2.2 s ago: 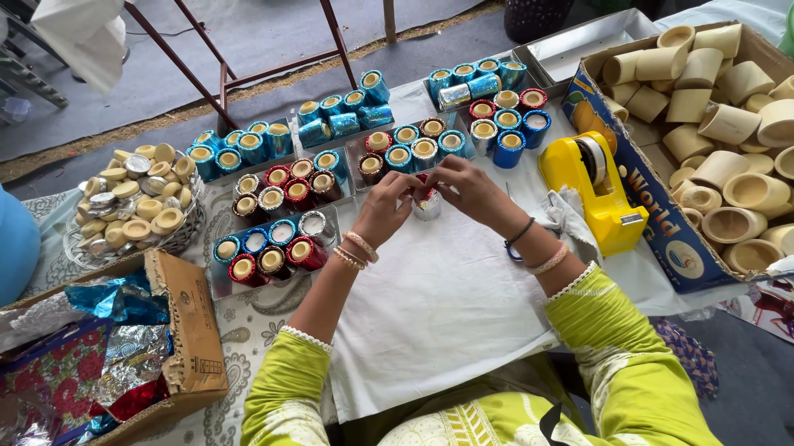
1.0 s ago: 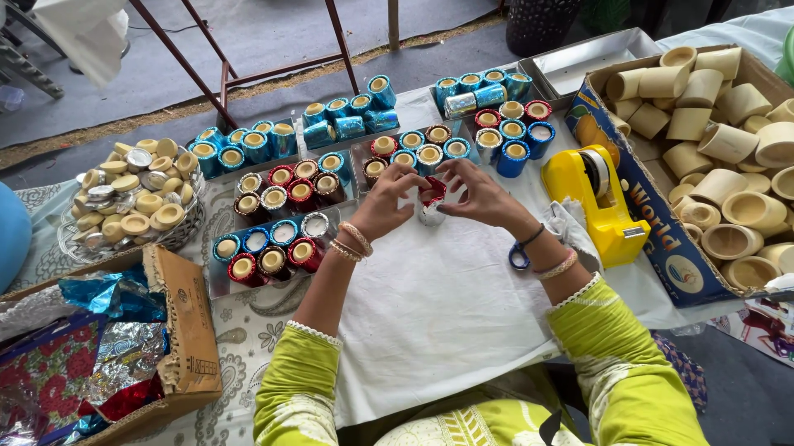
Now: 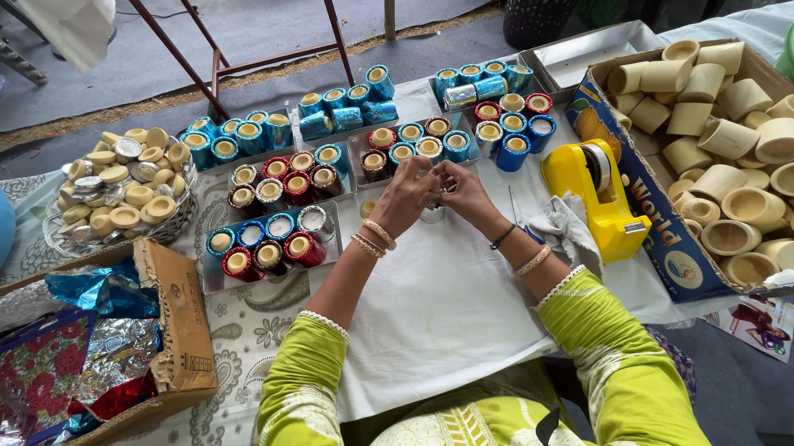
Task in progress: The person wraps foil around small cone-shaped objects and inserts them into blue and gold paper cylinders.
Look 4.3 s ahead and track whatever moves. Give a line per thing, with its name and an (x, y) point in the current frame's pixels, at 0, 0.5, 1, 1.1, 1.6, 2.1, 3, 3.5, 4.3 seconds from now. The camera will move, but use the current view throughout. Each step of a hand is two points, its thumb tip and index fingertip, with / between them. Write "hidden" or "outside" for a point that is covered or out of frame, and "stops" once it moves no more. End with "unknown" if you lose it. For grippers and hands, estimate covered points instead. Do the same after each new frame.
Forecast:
silver foil-wrapped cylinder: (433, 203) (426, 209) (421, 215) stops
left hand: (437, 193)/(433, 187) (431, 189)/(426, 182) (423, 207)/(424, 199) (420, 208)/(421, 203) (421, 209)/(420, 201) (416, 190)/(414, 183) (404, 214)/(409, 205) (417, 206)/(420, 199) (405, 207)/(407, 204)
right hand: (425, 198)/(430, 178) (436, 188)/(427, 175) (430, 202)/(429, 186) (432, 202)/(441, 195) (427, 225)/(422, 217) (425, 224)/(423, 218) (428, 227)/(424, 221) (427, 227)/(424, 221) (426, 223)/(422, 215)

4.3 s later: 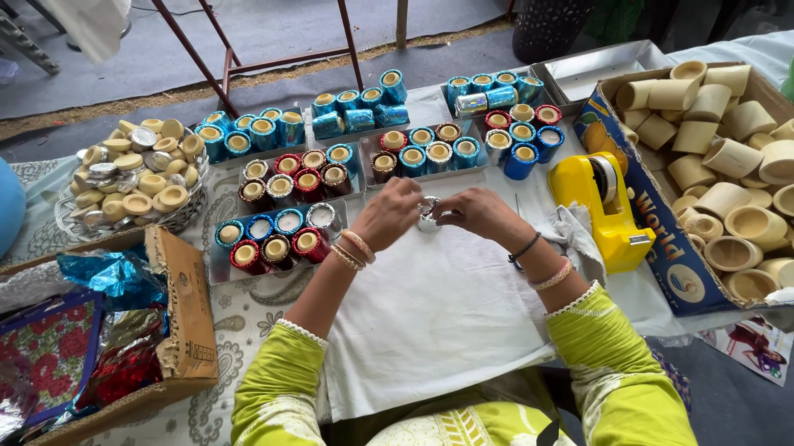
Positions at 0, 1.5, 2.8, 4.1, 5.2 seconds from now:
left hand: (417, 207)/(419, 205) (427, 228)/(434, 212) (426, 226)/(428, 220) (427, 226)/(431, 218) (422, 221)/(426, 211)
right hand: (437, 224)/(434, 216) (437, 226)/(436, 217) (429, 202)/(429, 197) (498, 192)/(491, 181) (633, 216)/(644, 215)

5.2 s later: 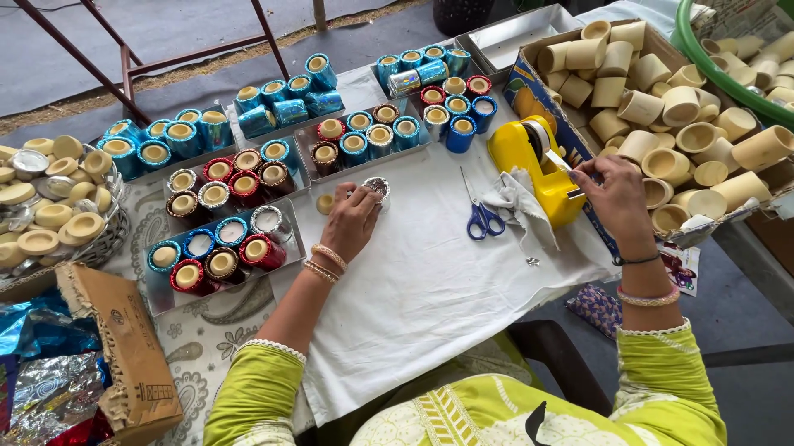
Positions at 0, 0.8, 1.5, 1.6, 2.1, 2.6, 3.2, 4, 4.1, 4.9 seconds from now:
piece of clear tape: (561, 164) (580, 199) (504, 210) (467, 201) (377, 186) hidden hidden hidden hidden hidden
left hand: (377, 209)/(380, 198) (377, 209)/(378, 200) (379, 213)/(378, 202) (379, 212)/(378, 204) (379, 212)/(378, 198) (379, 211)/(373, 203) (381, 211)/(376, 198) (380, 211)/(376, 193) (379, 212)/(378, 190) (363, 196)/(362, 186)
right hand: (572, 174)/(581, 172) (585, 202)/(593, 202) (511, 213)/(513, 208) (471, 206)/(472, 199) (379, 191)/(386, 190) (383, 198)/(385, 192) (376, 198)/(378, 182) (390, 201)/(384, 194) (392, 203)/(379, 192) (375, 187)/(378, 181)

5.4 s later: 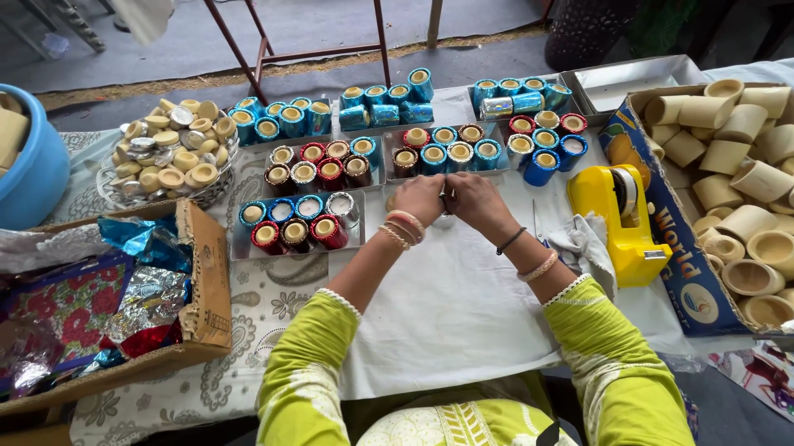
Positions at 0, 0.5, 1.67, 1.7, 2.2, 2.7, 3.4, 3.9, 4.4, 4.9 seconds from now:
left hand: (439, 198)/(438, 190) (444, 202)/(437, 190) (441, 222)/(444, 210) (441, 222)/(444, 209) (442, 224)/(446, 206) (442, 221)/(446, 197) (440, 223)/(446, 205) (446, 196)/(438, 185) (446, 200)/(445, 197) (449, 207)/(445, 205)
right hand: (445, 200)/(449, 192) (448, 197)/(450, 190) (461, 220)/(454, 207) (461, 220)/(455, 206) (462, 220)/(454, 209) (461, 221)/(452, 201) (455, 218)/(455, 203) (451, 194)/(449, 185) stops

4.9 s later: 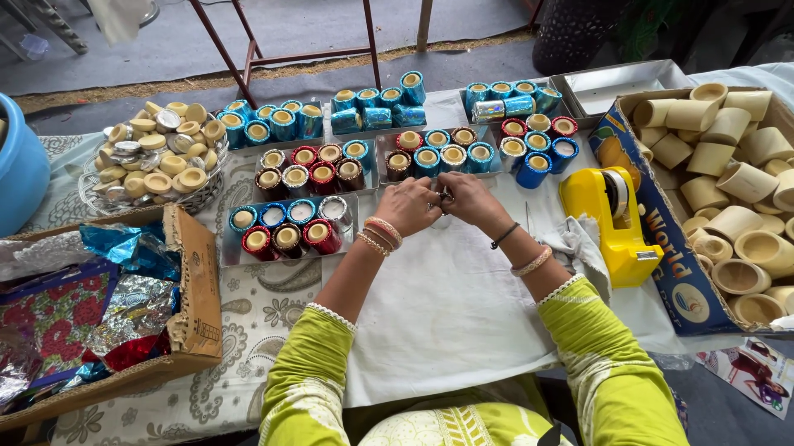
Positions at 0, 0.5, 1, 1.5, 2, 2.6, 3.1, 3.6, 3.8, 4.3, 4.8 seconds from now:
left hand: (438, 210)/(435, 208) (440, 221)/(440, 211) (434, 225)/(439, 203) (437, 225)/(440, 209) (438, 225)/(442, 207) (432, 195)/(425, 185) (433, 200)/(429, 190) (435, 196)/(428, 186) (432, 194)/(425, 189) (389, 198)/(395, 190) (398, 204)/(399, 191)
right hand: (437, 202)/(440, 189) (462, 202)/(453, 194) (453, 222)/(447, 206) (452, 223)/(448, 212) (451, 221)/(448, 210) (447, 190)/(447, 186) (442, 197)/(447, 192) (454, 196)/(454, 191) (452, 222)/(442, 212) (451, 221)/(440, 205) (459, 211)/(454, 193)

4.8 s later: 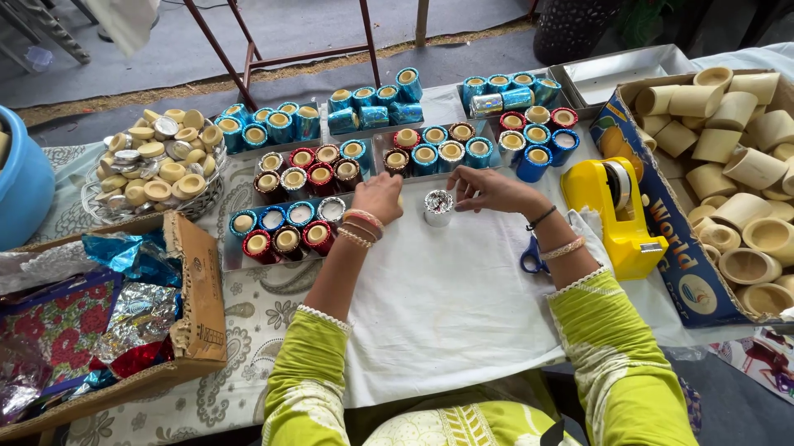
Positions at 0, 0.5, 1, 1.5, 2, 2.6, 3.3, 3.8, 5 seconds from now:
silver foil-wrapped cylinder: (438, 208) (440, 208) (440, 208) (441, 210) (438, 211) (439, 208) (437, 207) (443, 202) (511, 184)
round wooden cap: hidden (440, 199) (442, 202) (443, 206) (440, 205) (440, 202) (437, 201) (443, 198) (515, 177)
left hand: (395, 203)/(395, 190) (442, 210)/(444, 191) (429, 204)/(435, 205) (440, 207)/(441, 202) (432, 198)/(431, 189) (436, 195)/(428, 185) (442, 224)/(438, 185) (448, 222)/(444, 183) (517, 201)/(512, 165)
right hand: (455, 208)/(450, 190) (454, 211)/(448, 193) (453, 211)/(447, 193) (447, 198)/(446, 190) (442, 195)/(447, 194) (451, 174)/(449, 190) (455, 164)/(453, 183) (510, 234)/(510, 217) (608, 47)/(611, 52)

